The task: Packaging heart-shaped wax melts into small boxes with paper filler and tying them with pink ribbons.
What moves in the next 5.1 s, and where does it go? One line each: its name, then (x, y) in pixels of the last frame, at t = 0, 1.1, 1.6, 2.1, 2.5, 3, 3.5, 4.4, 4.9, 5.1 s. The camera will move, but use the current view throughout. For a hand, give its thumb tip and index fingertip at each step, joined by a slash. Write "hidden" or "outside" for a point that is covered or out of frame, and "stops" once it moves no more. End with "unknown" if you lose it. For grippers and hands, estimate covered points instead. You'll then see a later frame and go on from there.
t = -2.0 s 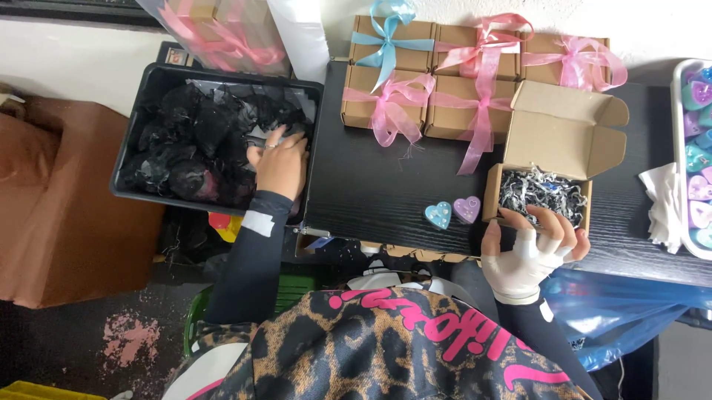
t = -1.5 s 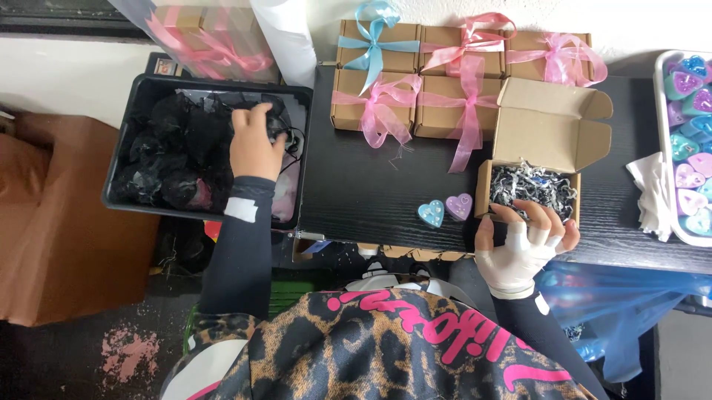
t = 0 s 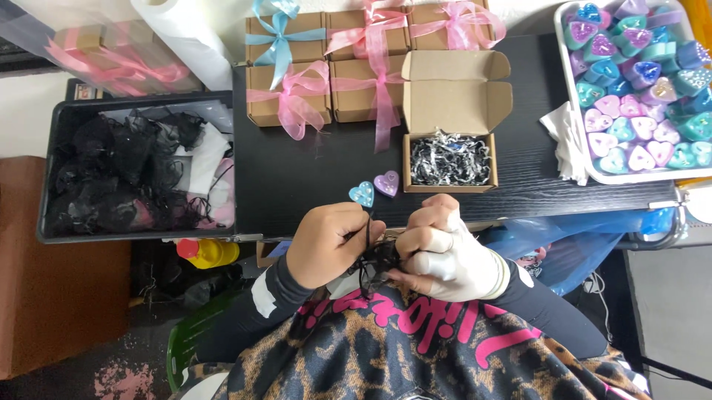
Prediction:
blue heart-shaped wax melt: (362, 193) (362, 193) (381, 193) (406, 192) (439, 222) (425, 222) (418, 214) (414, 211) (422, 209) (416, 212)
black organza drawstring pouch: (378, 260) (388, 260) (329, 258) (350, 230) (411, 223) (421, 221) (417, 213) (422, 209) (432, 206) (431, 206)
left hand: (379, 225)/(362, 234) (414, 282)/(404, 239) (347, 257)/(337, 243) (359, 238)/(356, 215) (412, 232)/(414, 210) (431, 237)/(417, 204) (421, 227)/(418, 195) (423, 226)/(413, 183) (428, 224)/(423, 184) (424, 219)/(423, 184)
right hand: (393, 279)/(406, 269) (416, 307)/(409, 279) (381, 207)/(343, 187) (399, 207)/(414, 178) (431, 245)/(448, 208) (419, 248)/(428, 203) (417, 234)/(432, 207) (438, 226)/(443, 222) (428, 224)/(446, 208) (426, 221)/(445, 206)

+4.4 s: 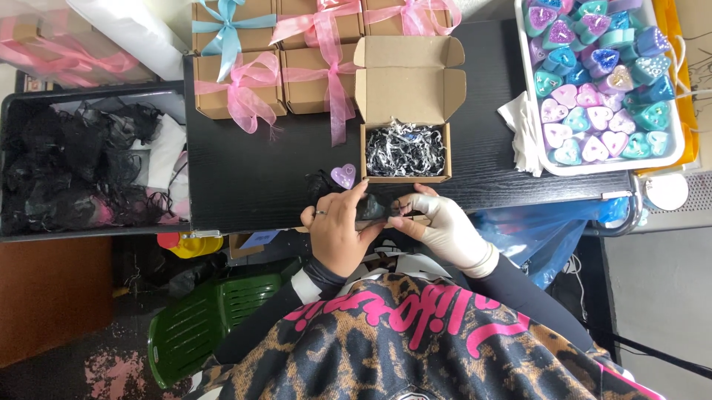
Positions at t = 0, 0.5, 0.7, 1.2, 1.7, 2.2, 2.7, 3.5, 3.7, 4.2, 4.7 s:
black organza drawstring pouch: (378, 207) (388, 203) (387, 204) (390, 204) (394, 206) (393, 203) (394, 202) (394, 205) (396, 205) stops
left hand: (380, 224)/(365, 181) (385, 222)/(376, 182) (382, 217)/(376, 182) (382, 217)/(365, 174) (388, 224)/(375, 179) (391, 225)/(376, 177) (382, 217)/(370, 187) (395, 218)/(381, 188) (391, 212)/(382, 190) (390, 216)/(385, 196) (390, 218)/(385, 196)
right hand: (394, 224)/(400, 219) (384, 223)/(404, 205) (381, 220)/(403, 202) (373, 219)/(403, 195) (389, 223)/(409, 204) (385, 212)/(405, 203) (399, 203)/(414, 195) (407, 211)/(419, 207) (426, 203)/(433, 200) (462, 191)/(453, 203) (421, 211)/(446, 195)

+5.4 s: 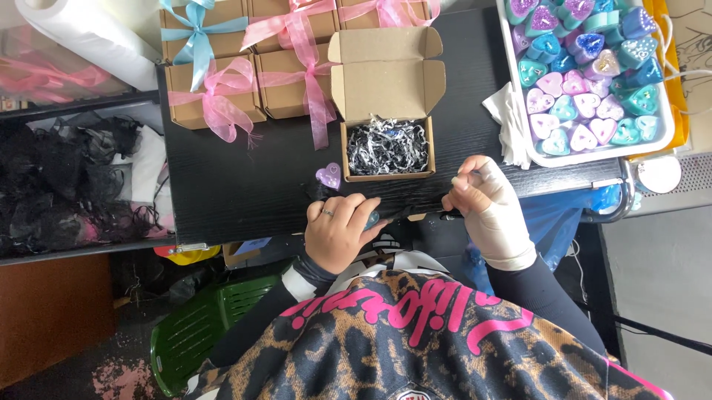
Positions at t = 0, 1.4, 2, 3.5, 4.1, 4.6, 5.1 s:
blue heart-shaped wax melt: (372, 219) (376, 232) (374, 140) (357, 149) (362, 145) stops
purple heart-shaped wax melt: (328, 176) (328, 176) (328, 176) (328, 176) (362, 229) (418, 207) (390, 230)
black organza drawstring pouch: (389, 211) (362, 219) (375, 140) (357, 149) (362, 145) stops
black organza drawstring pouch: (314, 190) (314, 190) (314, 190) hidden hidden (329, 228) (348, 233)
left hand: (382, 220)/(374, 198) (388, 236)/(376, 219) (340, 218)/(295, 201) (343, 206)/(312, 173) (372, 246)/(356, 209) (298, 244)/(307, 185) (275, 244)/(300, 192)
right hand: (460, 182)/(465, 173) (379, 249)/(369, 202) (369, 159)/(372, 123) (367, 155)/(370, 140) (380, 250)/(368, 192) (411, 227)/(395, 194) (368, 260)/(370, 234)

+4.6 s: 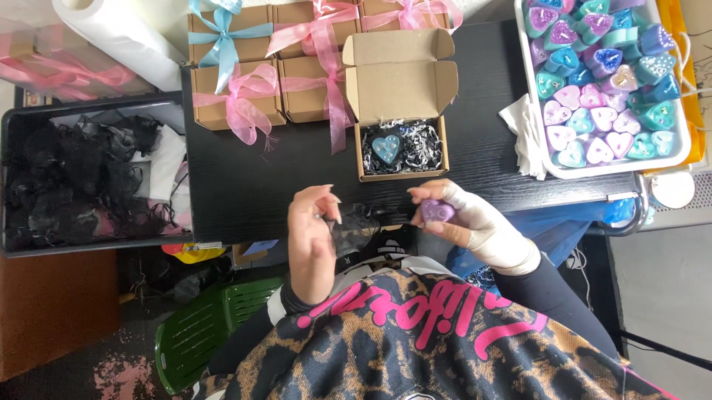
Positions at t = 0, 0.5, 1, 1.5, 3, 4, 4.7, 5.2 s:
purple heart-shaped wax melt: (436, 211) (408, 232) (429, 234) hidden (433, 217) (474, 202) (437, 213) (439, 206)
black organza drawstring pouch: (352, 228) (367, 234) (375, 239) (392, 243) (388, 224) (370, 206) (263, 189) (144, 138)
left hand: (322, 242)/(329, 185) (299, 241)/(323, 191) (346, 217)/(361, 206) (403, 255)/(398, 240) (403, 265)/(396, 170) (372, 184)/(380, 151) (272, 191)/(228, 155) (162, 137)/(115, 130)
right hand: (428, 231)/(413, 198) (385, 261)/(386, 236) (403, 247)/(407, 241) (415, 261)/(419, 250) (406, 248)/(409, 237) (470, 213)/(458, 171) (428, 231)/(420, 200) (431, 218)/(433, 192)

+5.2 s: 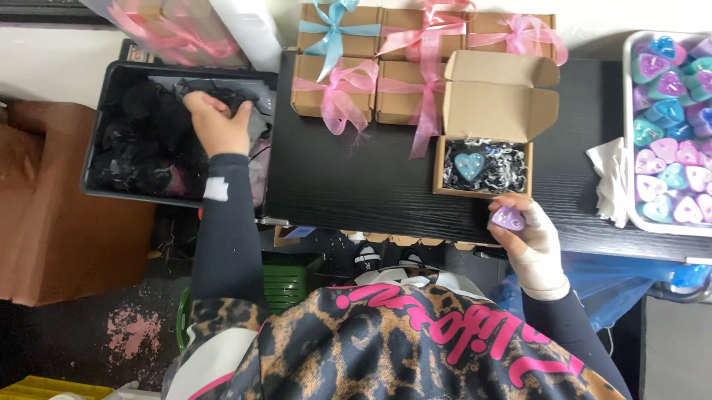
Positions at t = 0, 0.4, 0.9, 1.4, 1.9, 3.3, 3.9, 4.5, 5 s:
purple heart-shaped wax melt: (508, 219) (517, 216) (512, 216) (508, 219) (496, 238) (493, 251) (499, 235) (490, 231) (469, 223)
black organza drawstring pouch: hidden hidden (221, 178) (222, 153) (385, 209) (447, 253) (456, 228) (468, 218) (461, 221)
left hand: (248, 104)/(211, 90) (225, 125)/(217, 123) (225, 183)/(227, 180) (221, 150)/(208, 131) (372, 190)/(368, 154) (452, 243)/(431, 235) (462, 260)/(471, 177) (466, 239)/(491, 188) (466, 237)/(487, 198)
right hand: (492, 231)/(500, 205) (502, 230)/(510, 200) (496, 229)/(505, 201) (493, 233)/(497, 207) (479, 251)/(481, 235) (478, 280)/(482, 272) (459, 266)/(473, 246) (475, 250)/(491, 213) (458, 250)/(475, 202)

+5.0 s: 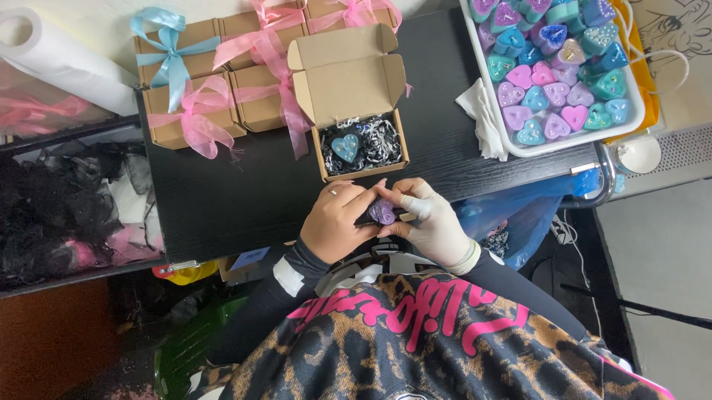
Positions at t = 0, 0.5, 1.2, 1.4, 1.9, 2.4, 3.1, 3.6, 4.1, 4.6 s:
blue heart-shaped wax melt: (345, 148) (345, 148) (345, 148) (345, 148) (345, 148) (345, 148) (345, 148) (345, 148) (345, 148) (340, 165)
purple heart-shaped wax melt: (382, 211) (376, 212) (374, 210) (372, 208) (371, 215) (371, 223) (368, 226) (398, 176) (375, 165) (395, 168)
black organza drawstring pouch: (345, 148) (345, 148) (345, 148) (345, 148) (345, 148) (345, 148) (345, 148) (345, 148) (345, 148) (340, 165)
black organza drawstring pouch: (370, 213) (376, 212) (377, 209) (383, 205) (392, 206) (392, 214) (374, 224) (397, 172) (377, 162) (395, 166)
open cardboard box with paper filler: (358, 137) (358, 137) (358, 137) (358, 137) (358, 137) (358, 137) (358, 137) (358, 137) (356, 154) (358, 153)
left hand: (382, 226)/(384, 184) (381, 224)/(386, 178) (377, 222)/(374, 170) (379, 222)/(374, 171) (382, 221)/(382, 172) (380, 226)/(376, 182) (380, 231)/(388, 212) (378, 223)/(346, 186) (335, 201)/(347, 192) (364, 178)/(356, 167)
right hand: (382, 240)/(378, 190) (374, 234)/(387, 201) (384, 215)/(385, 201) (400, 203)/(404, 202) (465, 186)/(455, 191) (456, 173)/(455, 178) (385, 238)/(377, 204) (393, 192)/(397, 154) (370, 177)/(374, 152) (391, 181)/(398, 158)

